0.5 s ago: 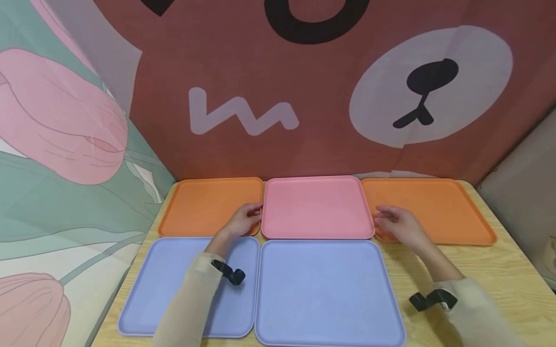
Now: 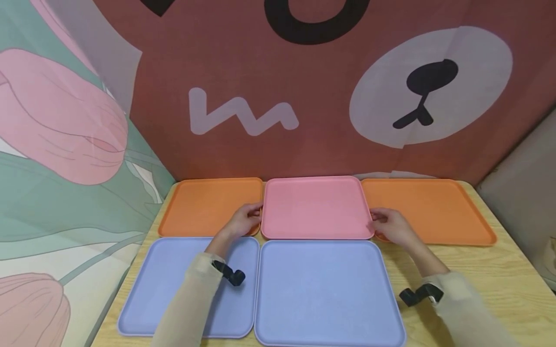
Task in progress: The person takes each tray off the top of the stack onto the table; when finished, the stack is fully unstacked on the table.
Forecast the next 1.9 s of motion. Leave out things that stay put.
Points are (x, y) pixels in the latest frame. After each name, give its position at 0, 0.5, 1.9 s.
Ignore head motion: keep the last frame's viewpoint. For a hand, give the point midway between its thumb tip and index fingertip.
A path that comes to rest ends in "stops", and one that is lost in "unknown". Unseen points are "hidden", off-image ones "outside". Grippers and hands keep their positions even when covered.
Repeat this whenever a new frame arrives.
pink tray: (317, 207) (318, 205) (358, 216)
right hand: (371, 218) (372, 212) (431, 225)

